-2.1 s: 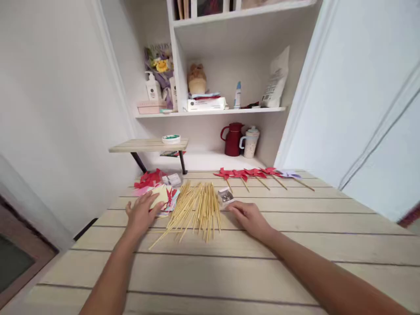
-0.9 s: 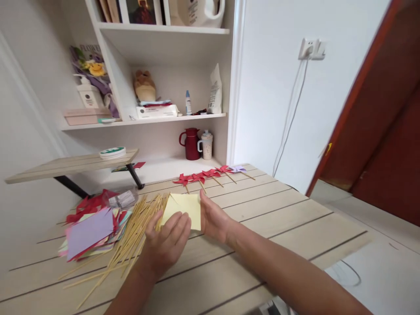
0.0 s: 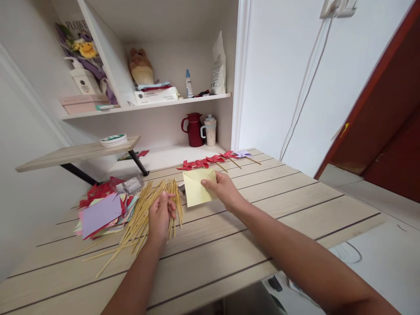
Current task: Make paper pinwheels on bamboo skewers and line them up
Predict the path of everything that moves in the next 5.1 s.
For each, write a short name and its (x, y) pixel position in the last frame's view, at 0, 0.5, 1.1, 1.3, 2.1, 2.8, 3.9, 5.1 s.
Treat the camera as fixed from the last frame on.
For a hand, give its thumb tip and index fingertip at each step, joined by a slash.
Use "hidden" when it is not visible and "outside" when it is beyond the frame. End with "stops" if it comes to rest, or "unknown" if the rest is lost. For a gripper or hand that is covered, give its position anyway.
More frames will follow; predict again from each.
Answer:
pale yellow pinwheel paper: (199, 186) (195, 196) (185, 187) (189, 186) (190, 190) (191, 198) (178, 194) (178, 193)
left hand: (167, 192)/(176, 197) (186, 198)/(185, 203) (177, 194)/(176, 201) (179, 195)/(179, 202) (181, 197)/(185, 202) (187, 198)/(187, 197) (177, 195)/(178, 198) (178, 194)/(179, 195)
right hand: (201, 182)/(201, 181) (195, 191)/(195, 190) (196, 189)/(195, 181) (198, 186)/(198, 181) (199, 188)/(199, 181) (198, 194)/(194, 184) (189, 205)/(185, 199) (187, 205)/(187, 205)

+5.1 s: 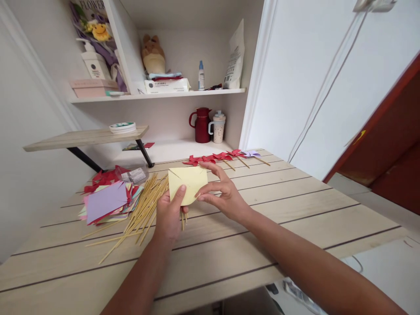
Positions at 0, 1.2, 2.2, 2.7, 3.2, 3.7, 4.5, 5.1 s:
pale yellow pinwheel paper: (187, 185) (192, 189) (209, 174) (198, 183) (197, 186) (197, 186) (190, 184) (199, 190)
left hand: (188, 186)/(187, 188) (197, 191)/(193, 191) (191, 187)/(187, 174) (199, 191)/(194, 181) (198, 191)/(195, 183) (199, 191)/(194, 183) (193, 187)/(189, 180) (202, 192)/(198, 187)
right hand: (197, 198)/(197, 198) (198, 195)/(204, 197) (211, 176)/(207, 173) (202, 187)/(198, 182) (201, 189)/(198, 185) (203, 185)/(200, 182) (201, 186)/(198, 178) (200, 187)/(202, 189)

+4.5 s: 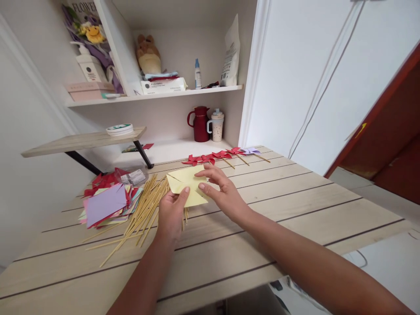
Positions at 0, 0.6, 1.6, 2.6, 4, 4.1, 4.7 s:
pale yellow pinwheel paper: (188, 185) (197, 190) (199, 192) (200, 192) (197, 188) (198, 188) (193, 189)
left hand: (191, 187)/(188, 181) (201, 192)/(197, 187) (201, 192)/(200, 187) (202, 193)/(198, 189) (195, 189)/(196, 184) (196, 189)/(197, 185) (193, 188)/(192, 185)
right hand: (199, 186)/(196, 178) (198, 187)/(201, 188) (203, 191)/(208, 192) (200, 183)/(210, 191) (198, 187)/(198, 185) (198, 187)/(197, 184) (204, 177)/(203, 168)

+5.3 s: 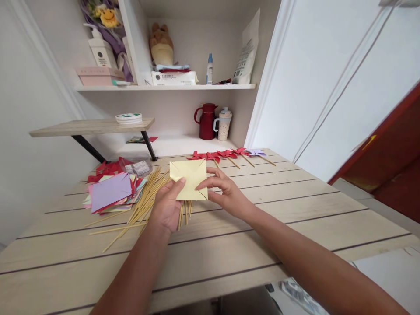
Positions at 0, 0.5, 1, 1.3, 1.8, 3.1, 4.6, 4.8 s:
pale yellow pinwheel paper: (188, 179) (189, 180) (194, 179) (197, 180) (199, 182) (203, 183) stops
left hand: (189, 178)/(188, 173) (190, 179)/(189, 175) (196, 180)/(195, 175) (199, 181)/(199, 178) (201, 183)/(200, 180) (201, 189)/(199, 198) (207, 186)/(200, 174) (204, 186)/(197, 177)
right hand: (207, 195)/(198, 191) (205, 189)/(201, 187) (200, 195)/(200, 194) (202, 190)/(204, 194) (204, 188)/(206, 191) (212, 179)/(214, 156) (209, 182)/(203, 179) (208, 184)/(202, 180)

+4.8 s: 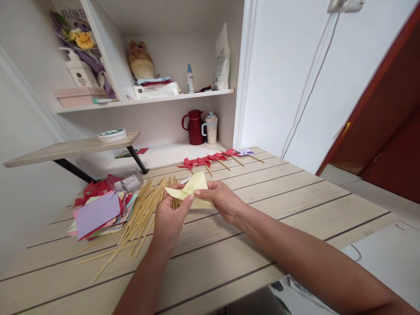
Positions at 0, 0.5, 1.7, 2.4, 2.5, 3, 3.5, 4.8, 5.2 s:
pale yellow pinwheel paper: (193, 192) (189, 194) (183, 199) (187, 200) (188, 200) (188, 201) (187, 200) (194, 197) (198, 183)
left hand: (191, 196)/(186, 187) (189, 194)/(185, 191) (187, 197)/(188, 195) (190, 199)/(187, 202) (191, 199)/(187, 201) (194, 200)/(190, 201) (191, 199)/(189, 199) (189, 194)/(188, 190) (182, 188)/(171, 179)
right hand: (194, 194)/(189, 190) (193, 192)/(193, 191) (190, 211)/(191, 207) (193, 204)/(198, 207) (194, 204)/(199, 207) (197, 204)/(202, 206) (195, 199)/(198, 197) (198, 199)/(194, 191) (200, 185)/(199, 185)

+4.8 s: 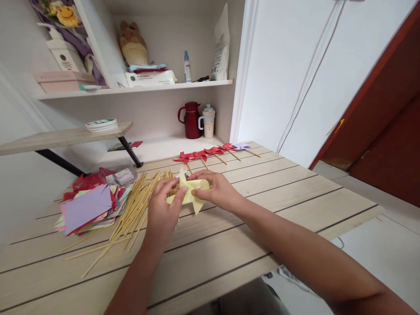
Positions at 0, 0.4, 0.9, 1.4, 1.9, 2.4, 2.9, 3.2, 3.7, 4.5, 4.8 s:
pale yellow pinwheel paper: (189, 191) (194, 177) (187, 186) (187, 188) (186, 188) (176, 190) (179, 195) (177, 195) (181, 197) (179, 195) (179, 194)
left hand: (184, 187)/(183, 184) (177, 181)/(166, 172) (187, 186)/(183, 182) (187, 186)/(182, 181) (188, 186)/(184, 183) (177, 188)/(174, 188) (179, 193)/(181, 191) (181, 193)/(183, 190) (187, 195)/(185, 196) (185, 193)/(182, 194) (183, 192)/(181, 193)
right hand: (193, 193)/(189, 185) (195, 179)/(194, 178) (189, 186)/(188, 184) (187, 189)/(186, 184) (186, 188)/(185, 185) (196, 177)/(196, 173) (192, 195)/(187, 192) (191, 202)/(187, 198) (185, 201)/(189, 201) (187, 195)/(191, 196) (190, 190)/(190, 191)

